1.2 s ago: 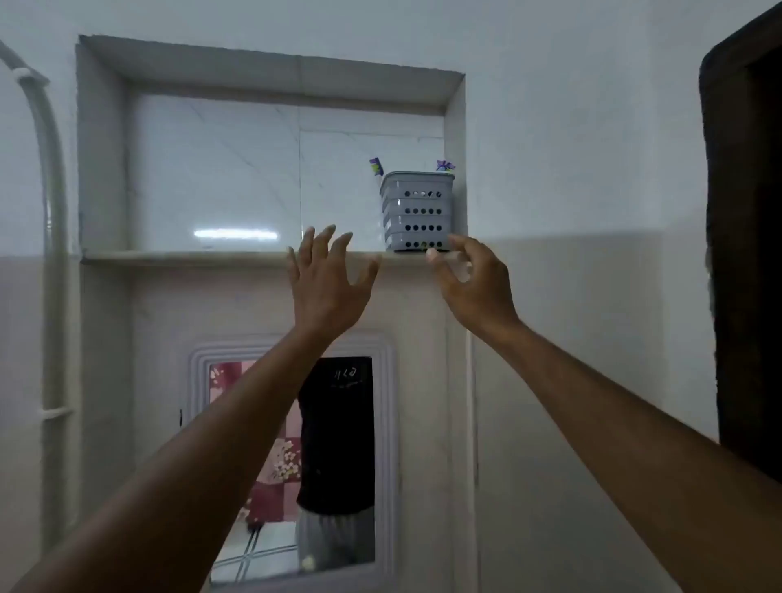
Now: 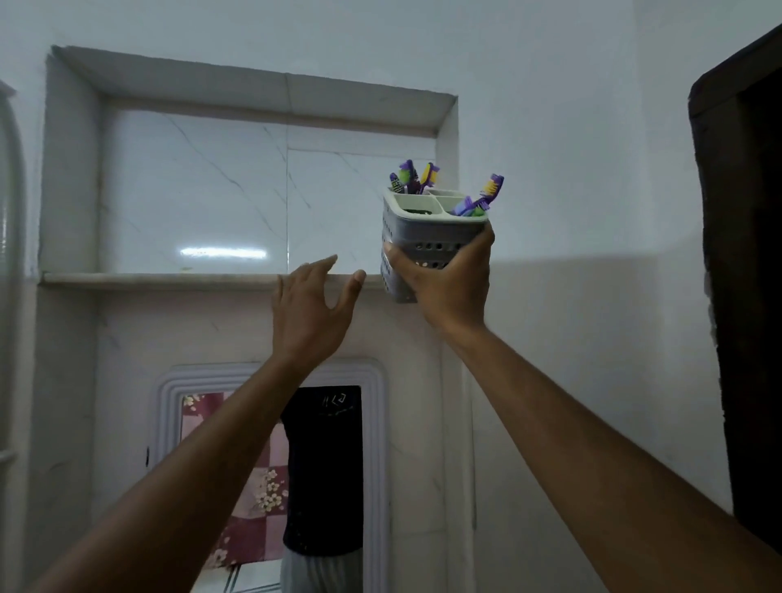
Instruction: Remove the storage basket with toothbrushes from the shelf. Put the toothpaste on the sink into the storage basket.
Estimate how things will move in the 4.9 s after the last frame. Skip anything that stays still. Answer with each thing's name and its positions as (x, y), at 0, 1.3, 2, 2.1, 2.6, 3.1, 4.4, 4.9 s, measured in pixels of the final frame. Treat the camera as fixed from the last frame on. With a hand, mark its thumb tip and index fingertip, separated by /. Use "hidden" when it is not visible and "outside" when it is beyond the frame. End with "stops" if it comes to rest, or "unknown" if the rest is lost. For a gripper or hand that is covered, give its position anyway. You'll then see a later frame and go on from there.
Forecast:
gray perforated toothbrush basket: (434, 242) outside outside outside outside outside outside outside
left hand: (358, 272)/(332, 255) outside outside outside outside outside outside outside
right hand: (385, 244)/(473, 212) outside outside outside outside outside outside outside

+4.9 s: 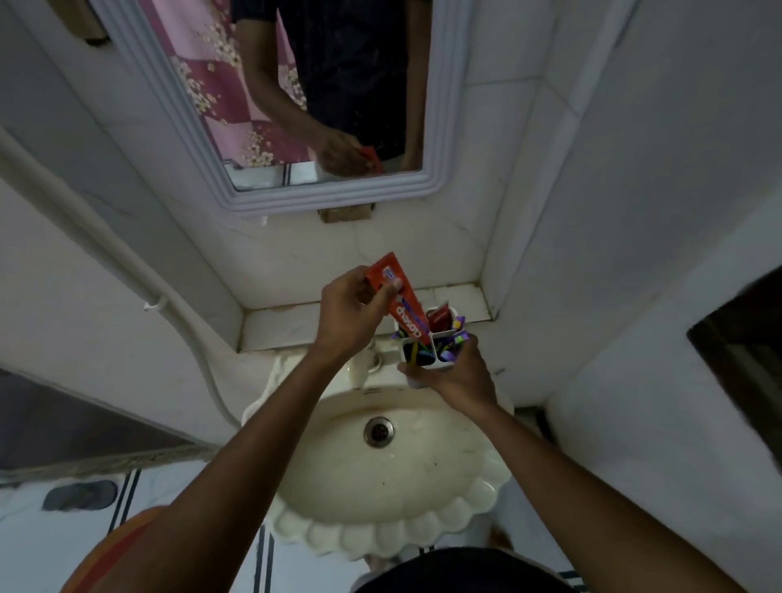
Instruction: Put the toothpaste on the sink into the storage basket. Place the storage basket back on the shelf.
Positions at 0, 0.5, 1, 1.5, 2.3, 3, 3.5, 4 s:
gray perforated toothbrush basket: (434, 348) (431, 339) (428, 341) (428, 338) outside hidden hidden hidden
red and purple toothpaste tube: (440, 319) (433, 305) (430, 308) (434, 302) outside hidden hidden hidden
orange-red toothpaste tube: (401, 300) (413, 330) (414, 334) (411, 316) outside hidden hidden hidden
left hand: (394, 282)/(387, 284) (395, 319)/(402, 313) (408, 314)/(404, 309) (379, 309)/(370, 297) outside unknown
right hand: (399, 367)/(446, 339) (396, 346)/(446, 331) (393, 362)/(449, 326) (396, 349)/(448, 321) outside unknown

